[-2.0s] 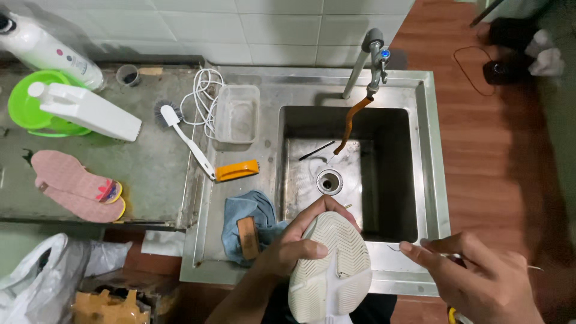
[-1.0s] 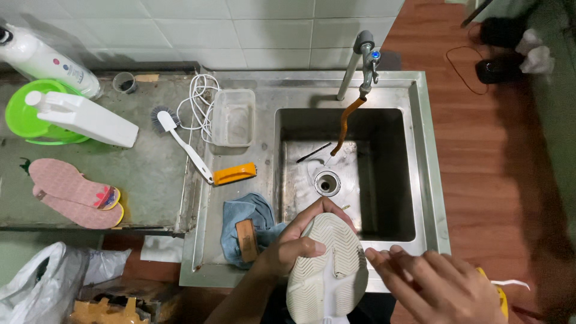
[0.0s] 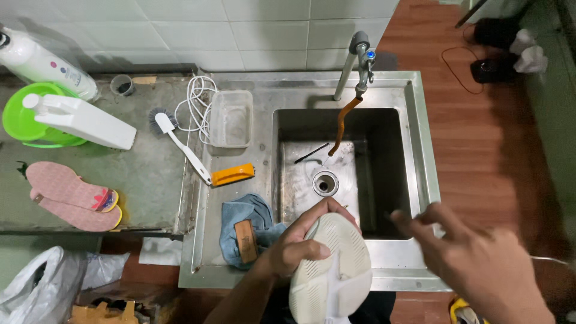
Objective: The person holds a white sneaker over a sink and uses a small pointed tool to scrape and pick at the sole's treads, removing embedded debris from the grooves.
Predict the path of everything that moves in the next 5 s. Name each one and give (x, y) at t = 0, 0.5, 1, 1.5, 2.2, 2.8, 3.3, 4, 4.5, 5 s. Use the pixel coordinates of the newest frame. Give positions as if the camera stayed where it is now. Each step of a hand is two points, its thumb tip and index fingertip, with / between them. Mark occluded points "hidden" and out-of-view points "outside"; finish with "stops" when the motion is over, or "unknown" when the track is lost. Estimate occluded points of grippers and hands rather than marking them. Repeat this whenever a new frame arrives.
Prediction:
white sneaker: (331, 283) (326, 276) (321, 276) (325, 277) (334, 278) (318, 276) (321, 258) stops
small pointed metal pick: (416, 227) (391, 240) (405, 229) (384, 239) (414, 255) (374, 268) (365, 288) (349, 321) (357, 315) (374, 290)
left hand: (326, 252)/(350, 226) (319, 241)/(339, 212) (315, 247)/(336, 220) (317, 241)/(340, 212) (318, 292)/(350, 249) (309, 234)/(329, 203) (311, 197)/(330, 184) (313, 195)/(330, 188) stops
right hand: (433, 238)/(400, 216) (411, 236)/(379, 236) (428, 231)/(399, 218) (405, 238)/(374, 235) (413, 258)/(400, 257) (383, 274)/(371, 262) (371, 294)/(360, 280) outside/(327, 316) outside/(350, 314) (375, 292)/(371, 284)

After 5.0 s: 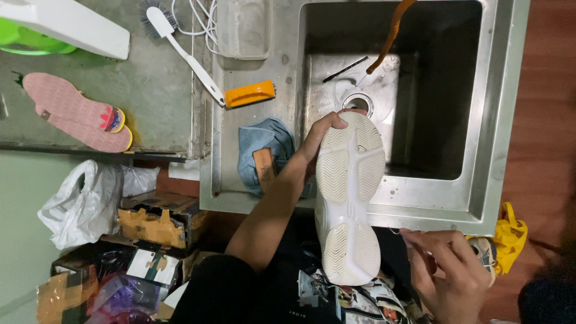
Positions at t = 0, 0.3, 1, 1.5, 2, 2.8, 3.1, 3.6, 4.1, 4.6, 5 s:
small pointed metal pick: (409, 237) (375, 253) (385, 260) (369, 259) (382, 250) (370, 260) (372, 260) (391, 251) (373, 265) (372, 262) (374, 273)
left hand: (343, 123)/(366, 115) (349, 123)/(370, 113) (350, 127)/(372, 114) (350, 127)/(372, 116) (354, 130)/(375, 117) (353, 122)/(373, 114) (356, 122)/(376, 114) (364, 128)/(385, 117) stops
right hand: (410, 238)/(407, 231) (376, 261)/(367, 249) (392, 267)/(383, 253) (371, 263)/(360, 252) (389, 260)/(373, 246) (371, 265)/(358, 253) (375, 268)/(358, 256) (398, 259)/(391, 256) (369, 273)/(359, 260) (365, 274)/(355, 255) (376, 271)/(378, 278)

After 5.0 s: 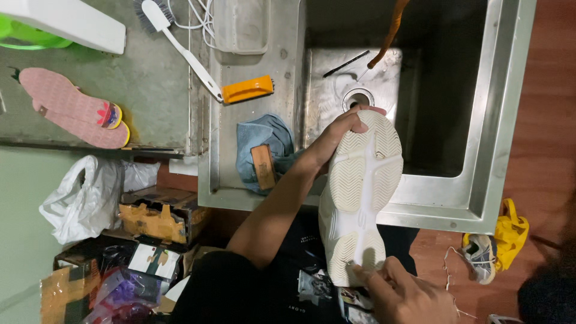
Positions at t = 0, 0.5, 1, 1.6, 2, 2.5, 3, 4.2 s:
small pointed metal pick: (373, 274) (390, 261) (380, 266) (381, 269) (394, 260) (380, 268) (390, 265) (385, 266)
left hand: (364, 127)/(385, 115) (377, 128)/(398, 118) (372, 125)/(390, 115) (369, 128)/(388, 118) (371, 128)/(389, 119) (365, 126)/(386, 117) (362, 123)/(381, 114) (360, 122)/(379, 114)
right hand: (375, 272)/(377, 279) (386, 267)/(374, 254) (381, 281)/(360, 256) (386, 272)/(372, 266) (396, 266)/(381, 255) (384, 270)/(364, 259) (384, 272)/(381, 262) (385, 274)/(377, 263)

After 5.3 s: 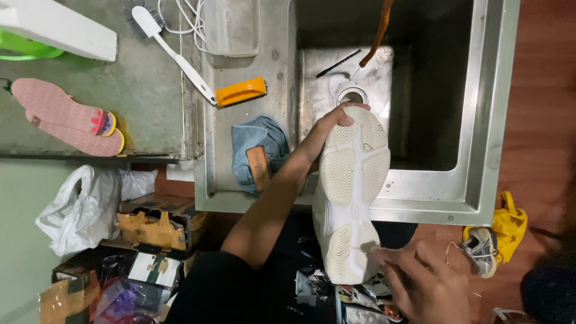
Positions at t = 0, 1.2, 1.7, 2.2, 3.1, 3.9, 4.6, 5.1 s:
small pointed metal pick: (389, 257) (374, 267) (373, 266) (386, 257) (369, 266) (371, 266) (378, 271) (370, 266)
right hand: (387, 262)/(380, 250) (370, 272)/(366, 267) (366, 272)/(354, 257) (385, 268)/(384, 254) (364, 278)/(350, 256) (364, 276)/(350, 256) (378, 280)/(362, 260) (365, 273)/(352, 257)

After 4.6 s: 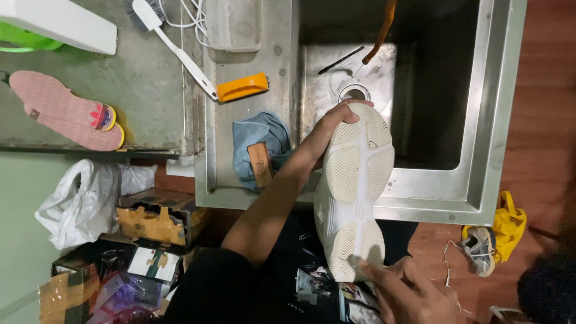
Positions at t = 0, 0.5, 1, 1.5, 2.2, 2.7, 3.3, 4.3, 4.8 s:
small pointed metal pick: (380, 270) (371, 265) (369, 264) (372, 265) (371, 261) (371, 261) (370, 257) stops
right hand: (379, 279)/(363, 260) (366, 271)/(353, 256) (366, 268)/(352, 254) (373, 272)/(357, 256) (379, 267)/(354, 250) (380, 263)/(354, 250) (374, 269)/(355, 252) (378, 280)/(353, 253) (375, 267)/(354, 246)

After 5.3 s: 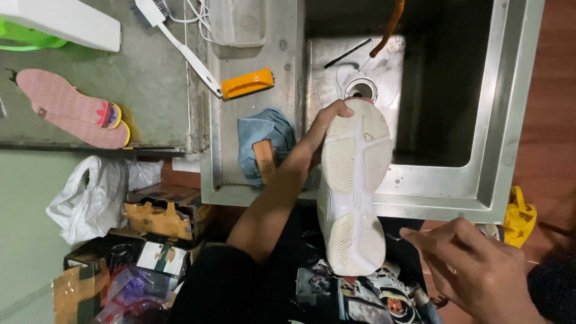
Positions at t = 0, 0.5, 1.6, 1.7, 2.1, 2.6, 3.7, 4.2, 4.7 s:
small pointed metal pick: (412, 241) (416, 240) (398, 263) (400, 264) (407, 262) (407, 268) (410, 243) (418, 238) (387, 270)
left hand: (350, 111)/(372, 103) (341, 113)/(358, 111) (369, 109)/(367, 115) (369, 109)/(368, 115) (371, 110)/(364, 114) (368, 110)/(369, 112) (366, 111)/(378, 108) (351, 110)/(376, 102) (350, 111)/(371, 101)
right hand: (421, 244)/(410, 232) (421, 248)/(414, 229) (411, 275)/(386, 252) (406, 282)/(388, 253) (408, 276)/(391, 257) (409, 278)/(389, 257) (410, 255)/(414, 242) (423, 257)/(417, 233) (390, 279)/(368, 260)

